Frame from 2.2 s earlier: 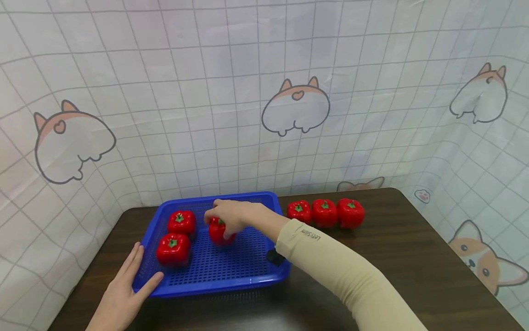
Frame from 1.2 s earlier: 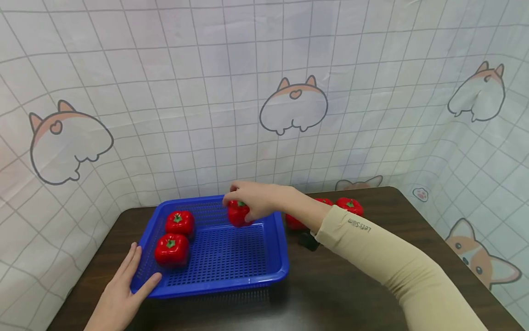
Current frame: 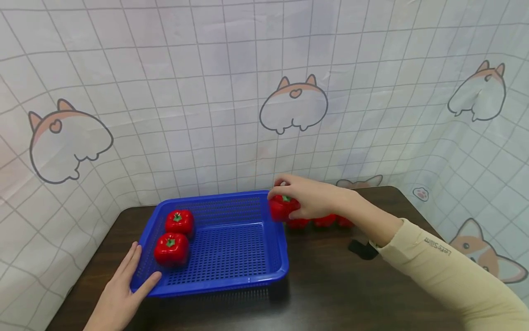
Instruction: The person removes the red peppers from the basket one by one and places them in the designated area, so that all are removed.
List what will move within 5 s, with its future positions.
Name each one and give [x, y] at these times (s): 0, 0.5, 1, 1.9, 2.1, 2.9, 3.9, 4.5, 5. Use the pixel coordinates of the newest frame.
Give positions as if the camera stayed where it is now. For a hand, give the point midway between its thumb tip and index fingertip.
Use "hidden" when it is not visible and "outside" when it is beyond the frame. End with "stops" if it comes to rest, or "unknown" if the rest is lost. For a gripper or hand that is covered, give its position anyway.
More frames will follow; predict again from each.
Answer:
red bell pepper: [283, 207] [300, 213] [310, 226] [308, 239] [308, 238] [307, 237] stops
right hand: [278, 208] [294, 210] [302, 225] [303, 236] [302, 234] [302, 233] [261, 211] [214, 216] [191, 230]

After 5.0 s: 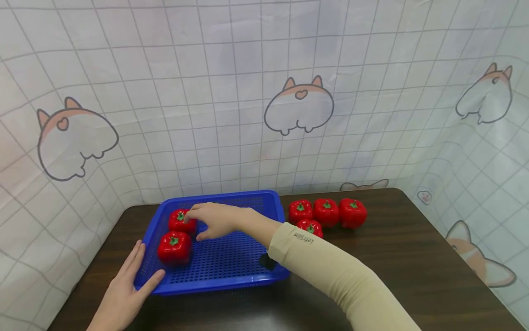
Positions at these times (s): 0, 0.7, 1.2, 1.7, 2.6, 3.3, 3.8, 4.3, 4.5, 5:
red bell pepper: [174, 248] [173, 248] [174, 251] [188, 253] [213, 245] [235, 230] [260, 215] [285, 209] [296, 207] [320, 208]
right hand: [193, 229] [177, 243] [173, 252] [182, 252] [209, 244] [232, 230] [255, 216] [279, 208] [288, 205] [311, 205]

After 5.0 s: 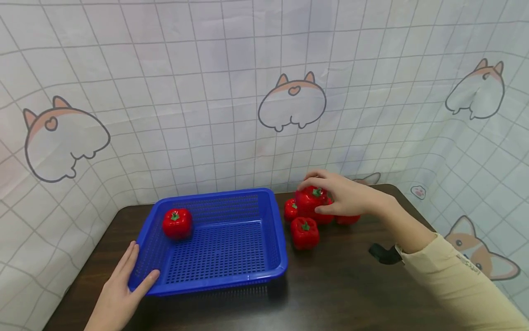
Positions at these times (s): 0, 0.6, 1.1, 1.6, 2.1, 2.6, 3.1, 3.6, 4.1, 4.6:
red bell pepper: [313, 203] [331, 212] [337, 225] [336, 232] [332, 231] stops
right hand: [304, 200] [323, 210] [328, 225] [327, 231] [327, 229] [328, 228] [319, 216] [288, 206] [259, 202] [230, 202]

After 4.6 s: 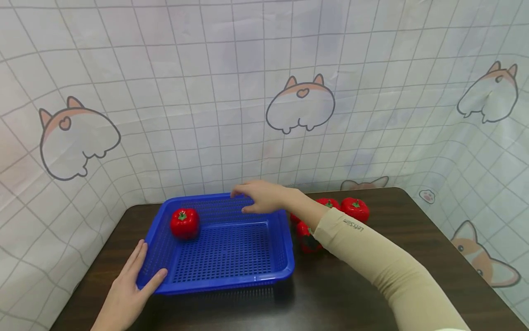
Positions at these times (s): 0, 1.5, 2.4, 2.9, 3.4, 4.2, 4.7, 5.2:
red bell pepper: [185, 223] [184, 223] [190, 228] [200, 230] [210, 234] [233, 231] [247, 225] [261, 216]
right hand: [237, 204] [189, 221] [189, 225] [197, 226] [206, 230] [228, 230] [242, 223] [257, 215]

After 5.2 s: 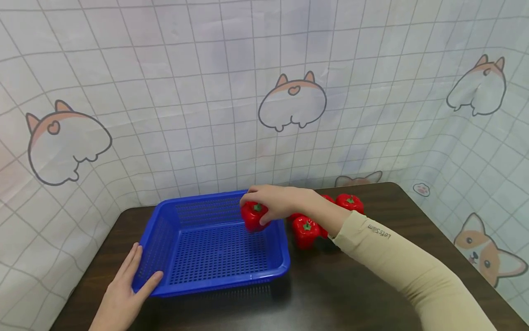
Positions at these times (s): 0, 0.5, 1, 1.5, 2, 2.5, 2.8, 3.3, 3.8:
red bell pepper: [255, 215] [268, 206] [293, 201] [324, 203] [351, 204] [370, 216] [371, 224] [366, 230] [363, 230]
right hand: [251, 214] [264, 205] [288, 200] [319, 200] [344, 200] [362, 213] [362, 221] [357, 226] [356, 228]

